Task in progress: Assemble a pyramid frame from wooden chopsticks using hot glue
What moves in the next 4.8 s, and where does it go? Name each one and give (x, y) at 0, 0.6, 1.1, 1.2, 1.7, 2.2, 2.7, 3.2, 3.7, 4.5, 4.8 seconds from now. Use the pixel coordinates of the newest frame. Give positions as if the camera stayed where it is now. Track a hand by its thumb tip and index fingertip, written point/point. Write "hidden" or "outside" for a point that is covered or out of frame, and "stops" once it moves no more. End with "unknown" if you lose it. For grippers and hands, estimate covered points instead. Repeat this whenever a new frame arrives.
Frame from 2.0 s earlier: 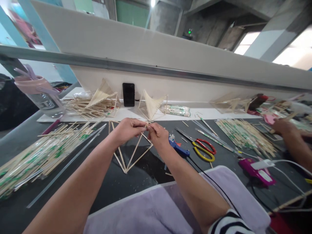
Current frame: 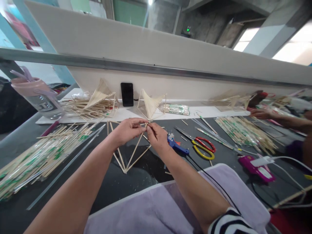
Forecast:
wooden chopstick pyramid frame: (135, 150) (135, 150) (136, 149) (136, 150) (137, 149) (137, 149) (137, 149) (140, 146) (138, 147) stops
blue hot glue gun: (175, 145) (175, 145) (175, 145) (175, 145) (175, 145) (175, 145) (175, 145) (175, 145) (173, 139) (168, 128) (167, 130)
right hand: (148, 128)/(145, 129) (147, 128)/(144, 130) (147, 128)/(144, 131) (148, 128)/(144, 131) (148, 127)/(145, 130) (147, 126)/(147, 132) (146, 127)/(144, 130) (167, 128)/(164, 120) (179, 143)/(174, 133) (164, 133)/(166, 134) (163, 134)/(168, 137)

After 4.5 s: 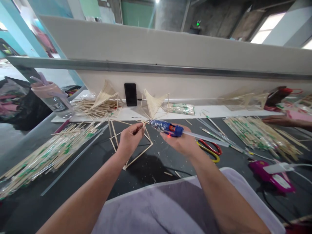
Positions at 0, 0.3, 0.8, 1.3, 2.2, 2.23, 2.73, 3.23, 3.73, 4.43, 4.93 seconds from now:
left hand: (145, 129)/(145, 125) (145, 129)/(145, 126) (145, 129)/(146, 126) (145, 129)/(146, 126) (145, 128)/(146, 126) (145, 128)/(146, 126) (145, 128)/(147, 126) (146, 129)/(146, 126) (146, 129)/(146, 126) (146, 130)/(144, 131) (146, 131)/(144, 132)
right hand: (162, 133)/(164, 134) (161, 134)/(166, 137) (163, 133)/(168, 138) (163, 134)/(168, 139) (163, 134)/(168, 139) (163, 133)/(168, 139) (163, 133)/(169, 139) (163, 131)/(168, 136) (151, 129)/(153, 130) stops

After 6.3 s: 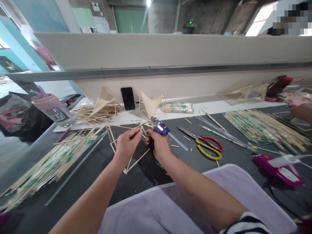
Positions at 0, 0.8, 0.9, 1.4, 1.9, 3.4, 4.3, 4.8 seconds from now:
blue hot glue gun: (160, 129) (164, 122) (163, 124) (165, 121) (153, 126) (167, 123) (159, 131) (159, 131)
right hand: (148, 130)/(151, 132) (161, 130)/(162, 133) (161, 132)/(163, 135) (161, 130)/(163, 132) (150, 132)/(151, 133) (162, 133)/(163, 135) (158, 137)/(159, 137) (158, 136)/(162, 137)

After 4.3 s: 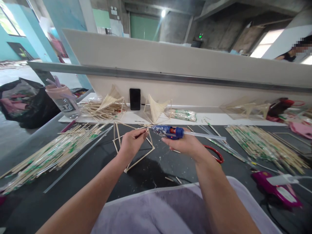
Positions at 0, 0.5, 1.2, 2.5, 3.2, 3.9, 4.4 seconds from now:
blue hot glue gun: (169, 132) (169, 132) (171, 131) (175, 132) (176, 144) stops
left hand: (147, 133)/(148, 129) (147, 133)/(148, 129) (148, 133)/(148, 130) (150, 133)/(148, 129) (150, 133)/(149, 130) (151, 134)/(150, 130) (146, 132)/(151, 123)
right hand: (163, 139)/(165, 139) (164, 138)/(168, 140) (168, 139)/(173, 141) (173, 139)/(176, 134) (151, 136)/(151, 130) (145, 137)/(148, 135) (147, 137)/(149, 135)

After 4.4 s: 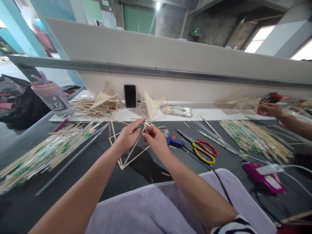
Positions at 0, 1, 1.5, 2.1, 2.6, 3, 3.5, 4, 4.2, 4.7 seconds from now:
left hand: (141, 129)/(146, 120) (140, 127)/(145, 127) (138, 127)/(143, 127) (139, 126)/(143, 124) (140, 126)/(144, 124) (139, 126)/(144, 123) (139, 126)/(143, 122) (139, 128)/(140, 124) stops

